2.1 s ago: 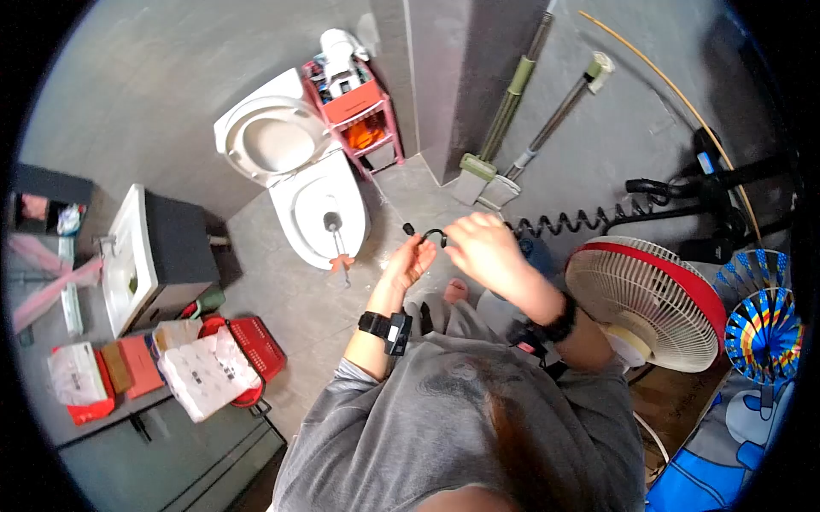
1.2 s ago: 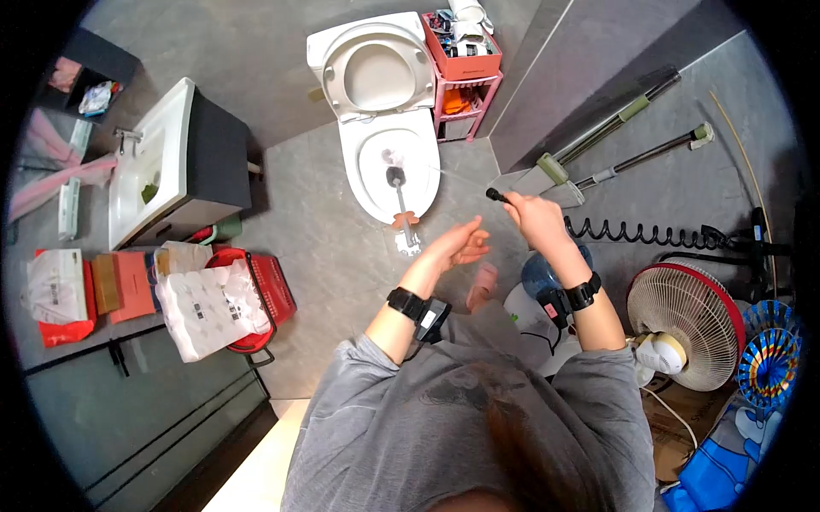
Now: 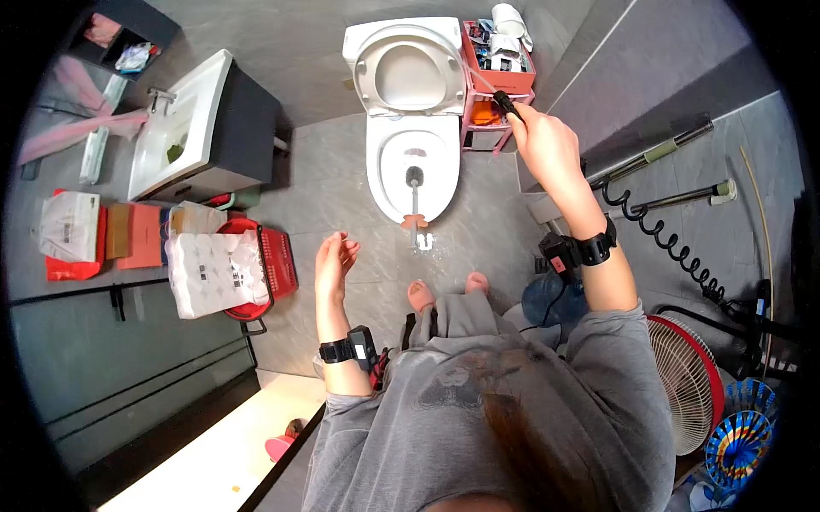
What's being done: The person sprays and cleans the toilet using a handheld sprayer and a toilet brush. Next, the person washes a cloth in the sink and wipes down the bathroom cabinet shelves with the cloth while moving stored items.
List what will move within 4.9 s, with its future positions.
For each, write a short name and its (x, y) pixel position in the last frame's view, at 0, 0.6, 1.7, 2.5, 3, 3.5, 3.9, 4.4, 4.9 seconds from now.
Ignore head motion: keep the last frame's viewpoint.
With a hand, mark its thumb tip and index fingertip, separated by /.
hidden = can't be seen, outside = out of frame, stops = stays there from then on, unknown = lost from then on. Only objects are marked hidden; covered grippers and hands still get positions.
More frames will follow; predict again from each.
black handheld sprayer with coiled hose: (510, 109) (465, 128) (504, 204) (522, 204) (525, 169) (534, 135) (511, 123) (528, 162) (520, 180)
white toilet seat: (409, 74) (409, 74) (410, 72) (412, 166) stops
left hand: (336, 230)/(345, 231) (323, 245)/(331, 246) (387, 37)/(382, 34) (399, 213)/(399, 200) (381, 236)/(362, 219) (364, 227)/(345, 211) (343, 241)/(326, 226) unknown
right hand: (514, 115)/(518, 107) (466, 133)/(473, 130) (505, 205)/(508, 204) (524, 208)/(526, 199) (529, 174)/(533, 170) (537, 142)/(538, 133) (516, 129)/(517, 116) (529, 162)/(534, 157) (522, 182)/(527, 177)

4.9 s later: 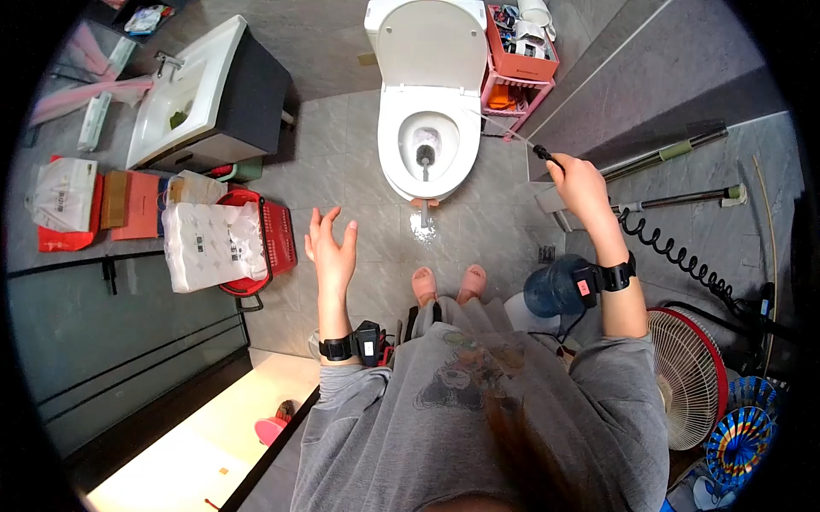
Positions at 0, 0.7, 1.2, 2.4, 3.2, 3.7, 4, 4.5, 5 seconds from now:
black handheld sprayer with coiled hose: (550, 159) (497, 176) (492, 227) (558, 175) (546, 132) (555, 108) (551, 87) (511, 51) (544, 88)
white toilet lid: (432, 45) (432, 45) (432, 45) (432, 45) (432, 45) (440, 34) (442, 23) (440, 11) (440, 11)
right hand: (552, 161)/(556, 157) (503, 179)/(506, 176) (496, 230)/(499, 227) (559, 176)/(563, 179) (548, 131)/(550, 131) (556, 113)/(557, 107) (556, 98)/(557, 89) (522, 58)/(521, 48) (548, 87)/(548, 80)

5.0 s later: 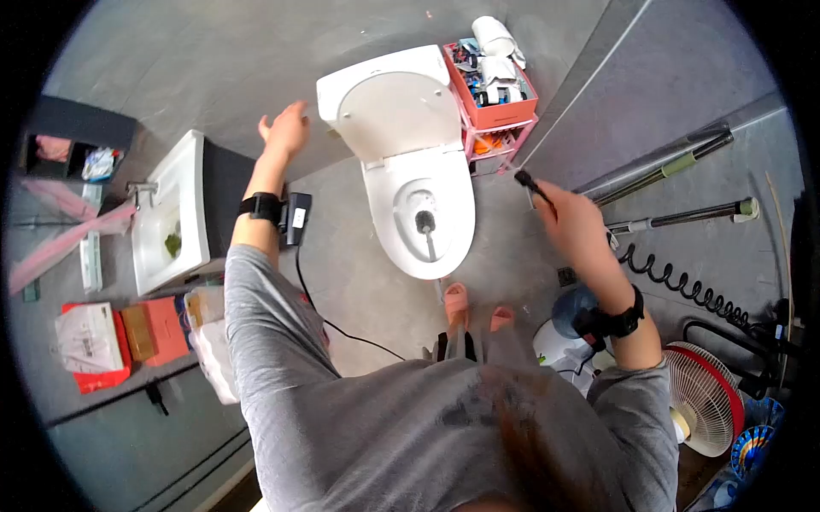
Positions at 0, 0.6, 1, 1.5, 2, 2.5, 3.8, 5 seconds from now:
black handheld sprayer with coiled hose: (536, 189) (567, 213) (561, 232) (543, 291) (521, 333) (536, 312) (515, 278) (549, 287)
white toilet lid: (398, 115) (408, 110) (415, 185) (424, 209) stops
left hand: (294, 119)/(297, 100) (363, 92)/(370, 81) (384, 222)/(390, 210) (393, 339)/(378, 322) (395, 362)/(380, 346) unknown
right hand: (540, 189)/(539, 175) (567, 227)/(569, 214) (569, 238)/(568, 222) (551, 299)/(550, 288) (530, 341)/(527, 328) (540, 320)/(540, 308) (520, 280)/(519, 265) (550, 291)/(550, 280)

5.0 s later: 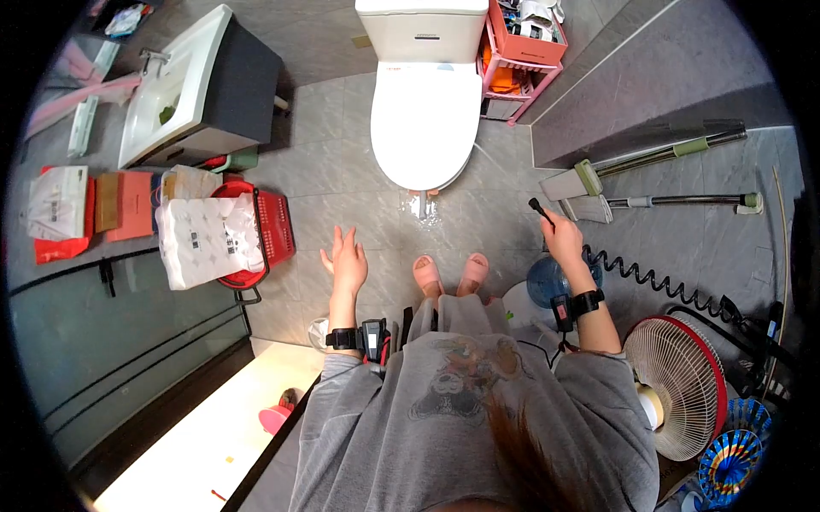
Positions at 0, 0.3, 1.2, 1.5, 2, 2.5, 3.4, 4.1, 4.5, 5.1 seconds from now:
black handheld sprayer with coiled hose: (542, 212) (543, 209) (537, 224) (531, 231) (529, 238) (536, 231) (555, 187) (552, 181) (536, 212) (519, 227)
right hand: (543, 217)/(545, 207) (544, 213)/(545, 204) (539, 228)/(538, 219) (534, 235)/(533, 226) (532, 240)/(531, 232) (538, 235)/(539, 232) (558, 191)/(558, 192) (554, 185)/(556, 187) (544, 218)/(540, 219) (528, 234)/(525, 234)

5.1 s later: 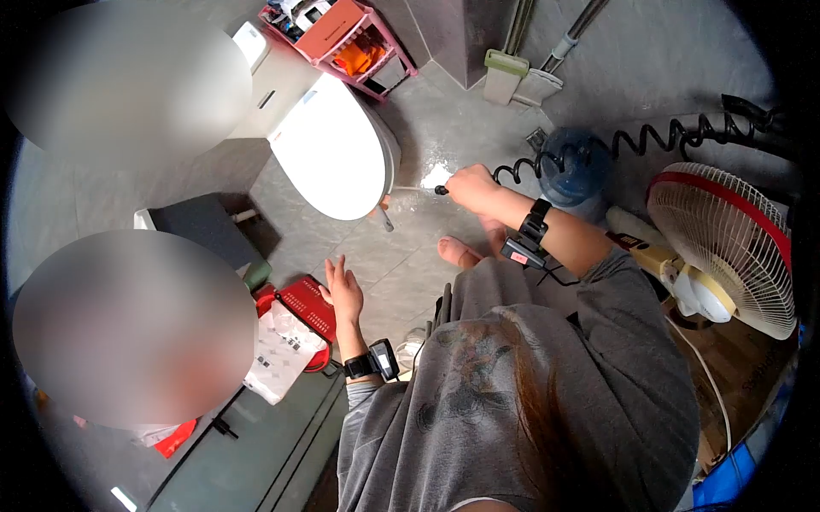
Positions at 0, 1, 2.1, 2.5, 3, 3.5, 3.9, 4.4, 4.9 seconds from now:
black handheld sprayer with coiled hose: (447, 189) (370, 179) (341, 273) (350, 274) (344, 278) (356, 274) (320, 267) (284, 224) (262, 202)
right hand: (460, 188)/(459, 190) (372, 182)/(378, 176) (341, 274)/(347, 268) (351, 277)/(358, 271) (344, 280)/(349, 273) (359, 277)/(363, 271) (320, 271)/(324, 263) (284, 230)/(289, 219) (264, 205)/(267, 195)

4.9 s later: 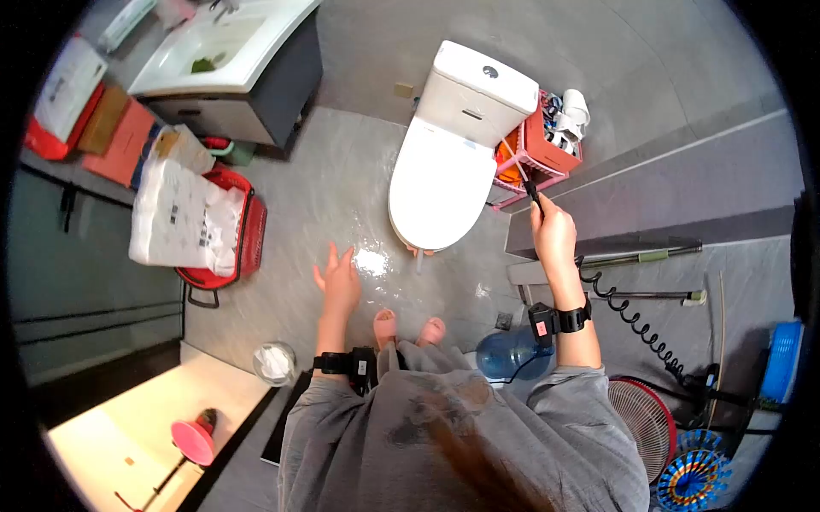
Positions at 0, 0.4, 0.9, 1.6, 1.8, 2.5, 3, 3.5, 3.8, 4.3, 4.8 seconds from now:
black handheld sprayer with coiled hose: (534, 197) (563, 195) (555, 200) (564, 197) (571, 205) (569, 216) (541, 221) (513, 256) (510, 283) (529, 267) (540, 269)
left hand: (350, 264)/(351, 248) (373, 249)/(375, 232) (378, 253)/(379, 235) (389, 253)/(390, 237) (393, 252)/(394, 234) unknown
right hand: (537, 202)/(541, 201) (564, 200)/(566, 191) (555, 205)/(559, 199) (565, 204)/(568, 196) (570, 210)/(574, 209) (569, 220)/(572, 221) (542, 225)/(545, 226) (515, 260)/(519, 263) (512, 284)/(514, 289) (533, 272)/(533, 276) (540, 277)/(540, 279)

